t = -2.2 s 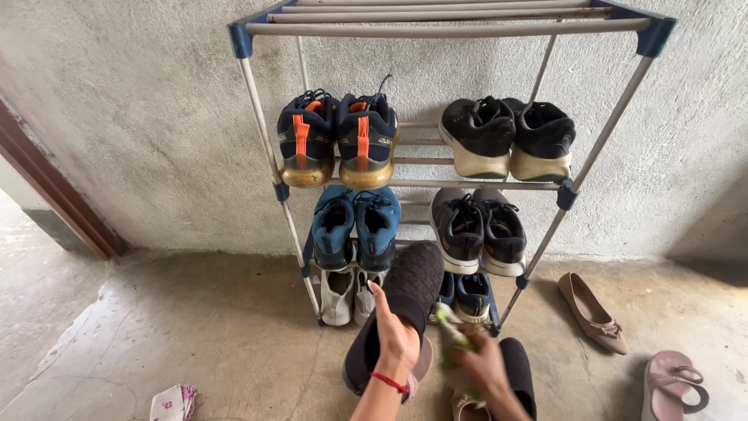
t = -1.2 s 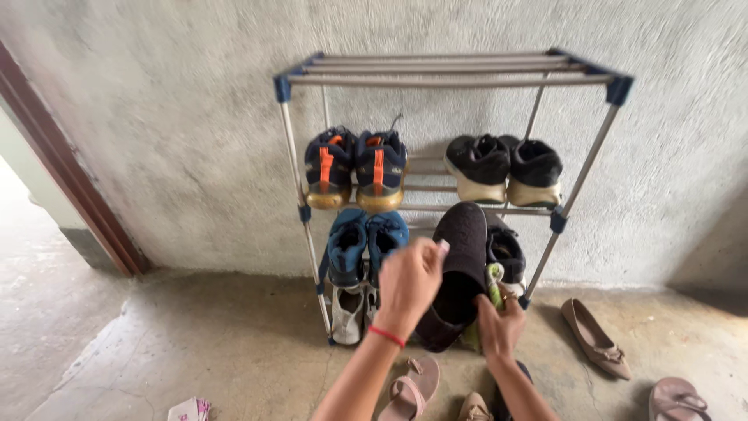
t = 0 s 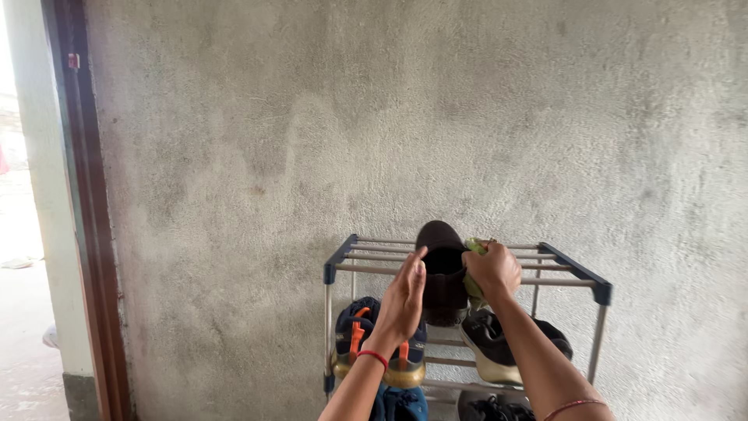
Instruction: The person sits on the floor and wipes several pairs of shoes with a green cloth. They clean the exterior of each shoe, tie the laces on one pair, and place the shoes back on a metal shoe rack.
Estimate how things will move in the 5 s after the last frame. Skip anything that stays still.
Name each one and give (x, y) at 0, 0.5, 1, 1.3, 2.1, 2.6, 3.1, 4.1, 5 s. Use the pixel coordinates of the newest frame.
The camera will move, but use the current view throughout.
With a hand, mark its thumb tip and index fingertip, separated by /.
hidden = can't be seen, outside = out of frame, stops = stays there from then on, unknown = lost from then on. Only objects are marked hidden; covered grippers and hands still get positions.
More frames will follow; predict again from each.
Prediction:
black slip-on shoe: (442, 271) (431, 263) (430, 265) (431, 261) (429, 250) (428, 249) (428, 248) hidden hidden
green and white cloth: (473, 267) (460, 274) (469, 286) (460, 285) (453, 271) (454, 273) (449, 279) outside outside
left hand: (420, 267)/(419, 246) (450, 300)/(429, 260) (436, 264)/(421, 241) (420, 255)/(411, 239) (416, 263)/(402, 256) (430, 275)/(404, 263) (431, 278)/(407, 262) outside outside
right hand: (469, 261)/(478, 259) (450, 262)/(465, 255) (447, 285)/(444, 241) (439, 289)/(440, 255) (436, 268)/(445, 242) (435, 268)/(443, 239) (437, 270)/(447, 240) outside outside

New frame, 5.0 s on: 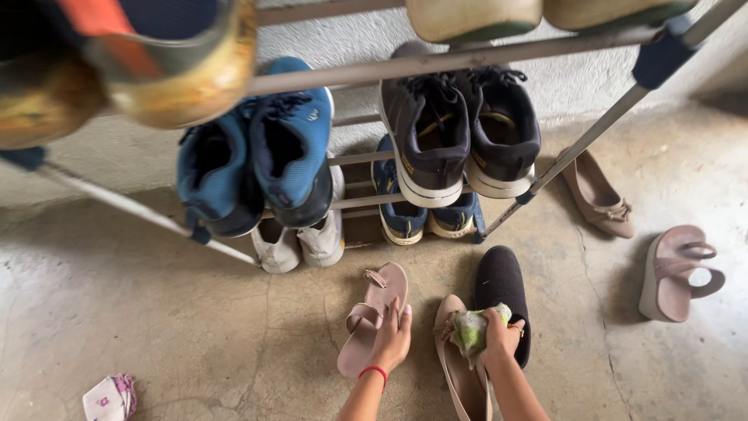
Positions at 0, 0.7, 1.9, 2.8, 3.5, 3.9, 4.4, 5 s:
black slip-on shoe: (501, 298) (486, 285) (409, 331) (386, 324) (359, 352) (353, 376) (331, 410) (347, 404)
green and white cloth: (475, 329) (466, 324) (456, 350) (454, 301) (460, 277) (442, 334) (401, 357) (435, 318)
left hand: (407, 310)/(394, 297) (383, 283)/(391, 287) (394, 351)/(408, 348) (366, 313)/(393, 311) (339, 340)/(376, 313) (348, 351)/(375, 318) (324, 371)/(363, 312) (295, 378)/(360, 314)
right hand: (487, 313)/(523, 322) (485, 310)/(490, 312) (458, 330)/(448, 334) (453, 306)/(456, 279) (460, 305)/(445, 279) (455, 364)/(419, 333) (405, 388)/(349, 374) (439, 353)/(413, 325)

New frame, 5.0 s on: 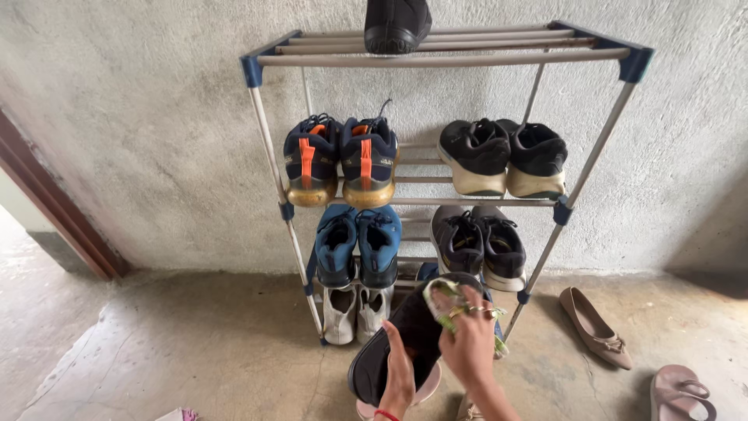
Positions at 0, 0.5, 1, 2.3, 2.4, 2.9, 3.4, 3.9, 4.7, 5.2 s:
black slip-on shoe: (407, 337) (392, 316) (392, 309) (401, 319) (404, 321) (394, 326) (379, 318) (375, 316) (371, 312) (386, 325)
green and white cloth: (451, 304) (417, 317) (426, 311) (475, 313) (458, 315) (424, 290) (439, 331) (401, 328) (424, 399) (442, 351)
left hand: (382, 324)/(408, 322) (366, 312)/(403, 311) (354, 310)/(369, 319) (350, 320)/(362, 323) (382, 313)/(389, 310) (373, 311)/(403, 301) (339, 313)/(357, 312) (342, 318)/(370, 300) (333, 311)/(356, 287) (377, 318)/(378, 312)
right hand: (452, 325)/(441, 305) (425, 347)/(405, 323) (429, 329)/(415, 324) (474, 310)/(480, 281) (461, 316)/(468, 285) (429, 319)/(403, 286) (444, 342)/(418, 332) (411, 358)/(393, 325) (434, 409)/(427, 369) (445, 361)/(440, 335)

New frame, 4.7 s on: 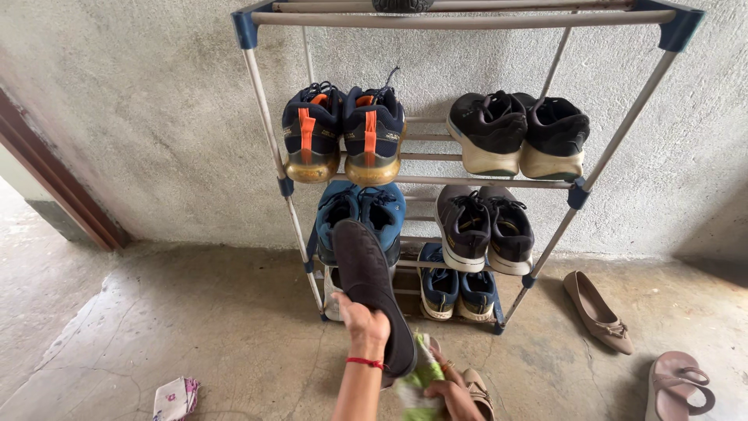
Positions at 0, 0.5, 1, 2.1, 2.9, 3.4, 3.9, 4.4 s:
black slip-on shoe: (372, 292) (386, 306) (369, 275) (406, 333) (400, 318) (387, 304) (384, 295) (404, 328)
green and white cloth: (422, 379) (442, 334) (417, 335) (435, 360) (442, 329) (467, 372) (471, 378) (455, 357)
left hand: (333, 290)/(357, 267) (377, 299)/(378, 293) (363, 283)/(383, 284) (391, 305)/(403, 326) (359, 289)/(381, 287) (350, 280)/(370, 279) (340, 278)/(361, 278) (452, 344)/(423, 362)
right hand: (432, 389)/(426, 350) (445, 344)/(441, 318) (420, 362)/(400, 336) (442, 362)/(440, 323) (441, 336)/(420, 323) (442, 373)/(420, 354) (448, 375)/(431, 359) (429, 328)/(438, 309)

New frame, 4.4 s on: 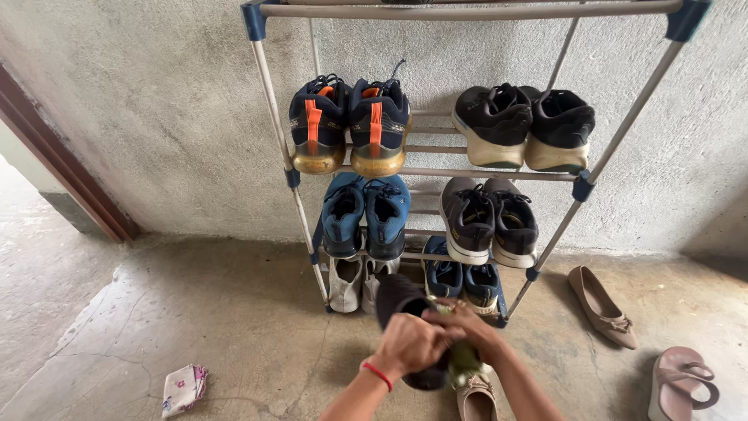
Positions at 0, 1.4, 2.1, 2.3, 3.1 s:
black slip-on shoe: (408, 320) outside stops
green and white cloth: (458, 349) outside (465, 217) (512, 328) (523, 333)
left hand: (455, 335)/(426, 353) outside (351, 52)/(311, 10) (388, 204)/(373, 172) (414, 180)/(411, 148)
right hand: (432, 320)/(441, 302) outside (469, 238)/(465, 219) (496, 317)/(509, 307) (473, 184)/(488, 146)

